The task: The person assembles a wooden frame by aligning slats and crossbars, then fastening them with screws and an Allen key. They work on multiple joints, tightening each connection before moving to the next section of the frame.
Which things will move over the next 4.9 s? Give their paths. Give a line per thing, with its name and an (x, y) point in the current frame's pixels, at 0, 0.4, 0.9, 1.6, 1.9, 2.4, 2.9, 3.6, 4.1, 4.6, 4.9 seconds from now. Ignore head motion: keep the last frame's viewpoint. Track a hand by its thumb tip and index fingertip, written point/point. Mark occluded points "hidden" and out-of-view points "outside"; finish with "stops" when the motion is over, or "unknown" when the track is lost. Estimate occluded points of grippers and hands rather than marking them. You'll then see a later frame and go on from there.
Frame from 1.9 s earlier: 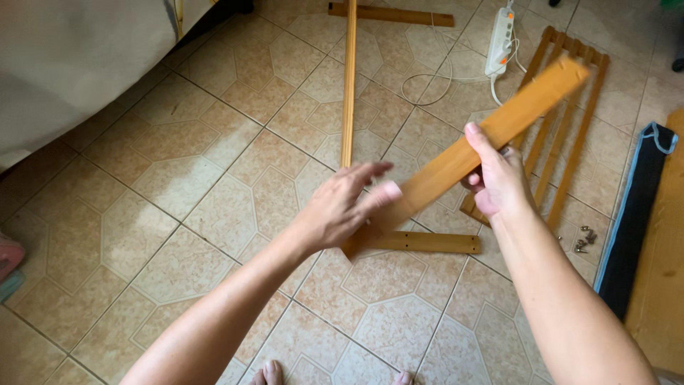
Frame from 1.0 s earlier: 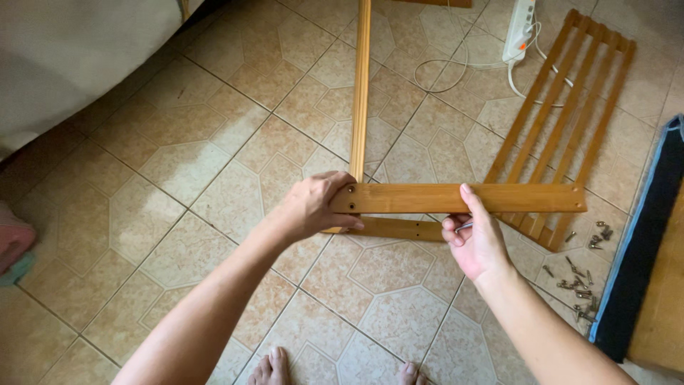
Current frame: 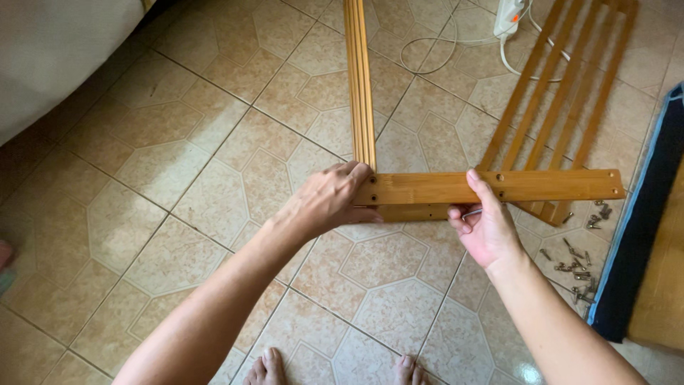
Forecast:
flat wooden bar with holes: (489, 186) (501, 187) (518, 186) (533, 171) (539, 173) (543, 159) (546, 158) (550, 153) (562, 154) (558, 164) (559, 160)
slatted wooden shelf with attached bars: (359, 70) (371, 76) (396, 81) (403, 75) (406, 79) (411, 77) (405, 77) (404, 79) (405, 82) stops
metal Allen key: (470, 213) (468, 215) (529, 212) hidden hidden hidden hidden (496, 199) (487, 205) (484, 215) (483, 212)
small metal screw: hidden hidden hidden (526, 240) (526, 240) (515, 239) (586, 172) (454, 171) (449, 176) (444, 181) (444, 180)
left hand: (382, 221)/(364, 177) (398, 224)/(378, 189) (428, 217)/(404, 184) (436, 208)/(408, 182) (442, 209)/(417, 179) (446, 207)/(419, 178) (450, 211)/(422, 179) (457, 211)/(431, 180) (459, 214)/(431, 187) (453, 220)/(430, 194) (456, 220)/(431, 191)
right hand: (475, 173)/(468, 187) (468, 182)/(449, 186) (540, 179)/(514, 179) (551, 234)/(542, 228) (531, 247)/(532, 242) (519, 236)/(515, 230) (581, 181)/(587, 170) (459, 177)/(463, 170) (452, 186)/(455, 176) (450, 198)/(454, 191) (448, 196)/(453, 188)

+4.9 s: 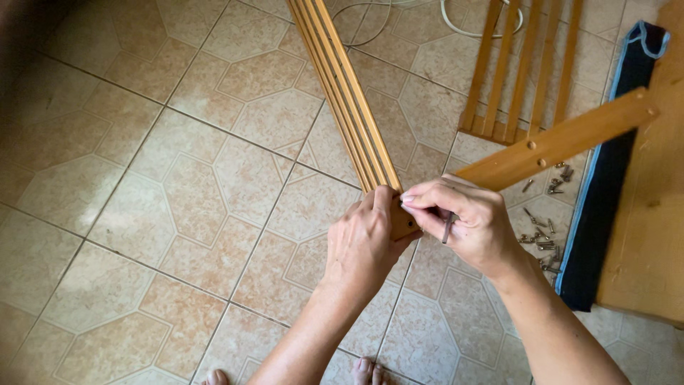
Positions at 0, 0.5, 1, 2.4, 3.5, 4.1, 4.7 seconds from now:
flat wooden bar with holes: (526, 158) (526, 167) (545, 173) (531, 163) (523, 161) stops
metal Allen key: (448, 228) (443, 239) (452, 241) (439, 228) (438, 224) (442, 223) (444, 221)
left hand: (421, 233)/(390, 204) (426, 231)/(390, 204) (423, 239)/(391, 179) (423, 228)/(392, 198) stops
right hand: (408, 211)/(412, 203) (407, 213)/(413, 208) (423, 211)/(427, 208) (409, 203)/(412, 197) (413, 200)/(416, 198) (410, 199)/(408, 187) (411, 203)/(404, 184)

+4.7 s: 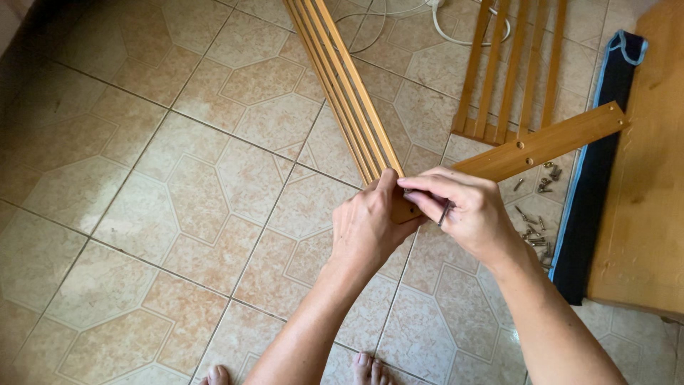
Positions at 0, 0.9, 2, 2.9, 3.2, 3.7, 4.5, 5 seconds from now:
slatted wooden shelf with attached bars: (339, 81) (342, 82) (342, 81) (342, 81) (344, 82) (344, 79) (349, 73) (352, 73)
metal Allen key: (444, 214) (461, 221) (457, 224) (451, 225) (451, 224) (456, 225) (528, 189) (527, 198)
small metal screw: (405, 189) (420, 206) (418, 205) (419, 207) (417, 207) (417, 207) (515, 146) (486, 171)
right hand: (411, 197)/(405, 178) (423, 211)/(425, 196) (420, 211)/(428, 200) (419, 214)/(430, 203) (418, 215)/(426, 203) (421, 222)/(422, 189) (512, 152)/(513, 152) (487, 183)/(485, 178)

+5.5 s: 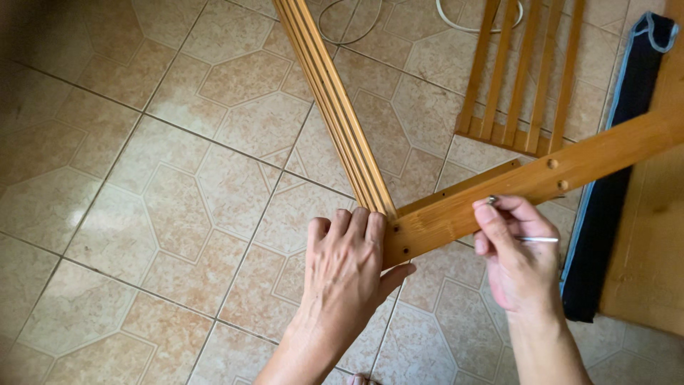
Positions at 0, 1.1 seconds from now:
flat wooden bar with holes: (540, 181) (525, 189)

